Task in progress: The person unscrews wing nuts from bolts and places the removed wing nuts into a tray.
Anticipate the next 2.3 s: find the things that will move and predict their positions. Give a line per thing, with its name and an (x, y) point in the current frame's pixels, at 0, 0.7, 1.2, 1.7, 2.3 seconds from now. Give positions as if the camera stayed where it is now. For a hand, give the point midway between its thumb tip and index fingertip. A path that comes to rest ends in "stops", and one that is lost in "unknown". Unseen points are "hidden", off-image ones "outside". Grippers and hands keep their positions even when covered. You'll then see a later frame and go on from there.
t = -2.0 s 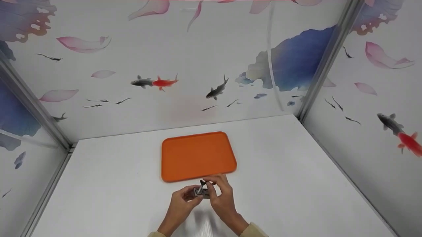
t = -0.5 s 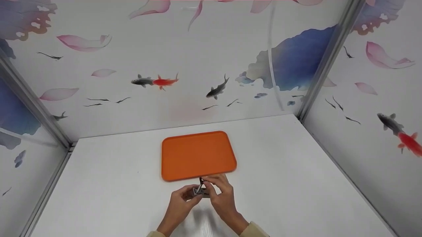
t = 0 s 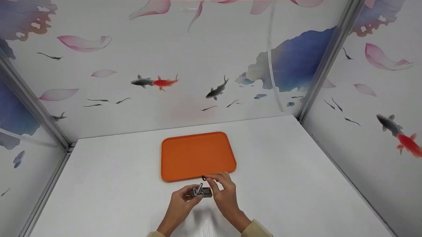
black wing nut: (204, 178) (209, 171) (211, 167) (215, 167) hidden
right hand: (210, 178) (214, 172) (215, 168) (219, 167) unknown

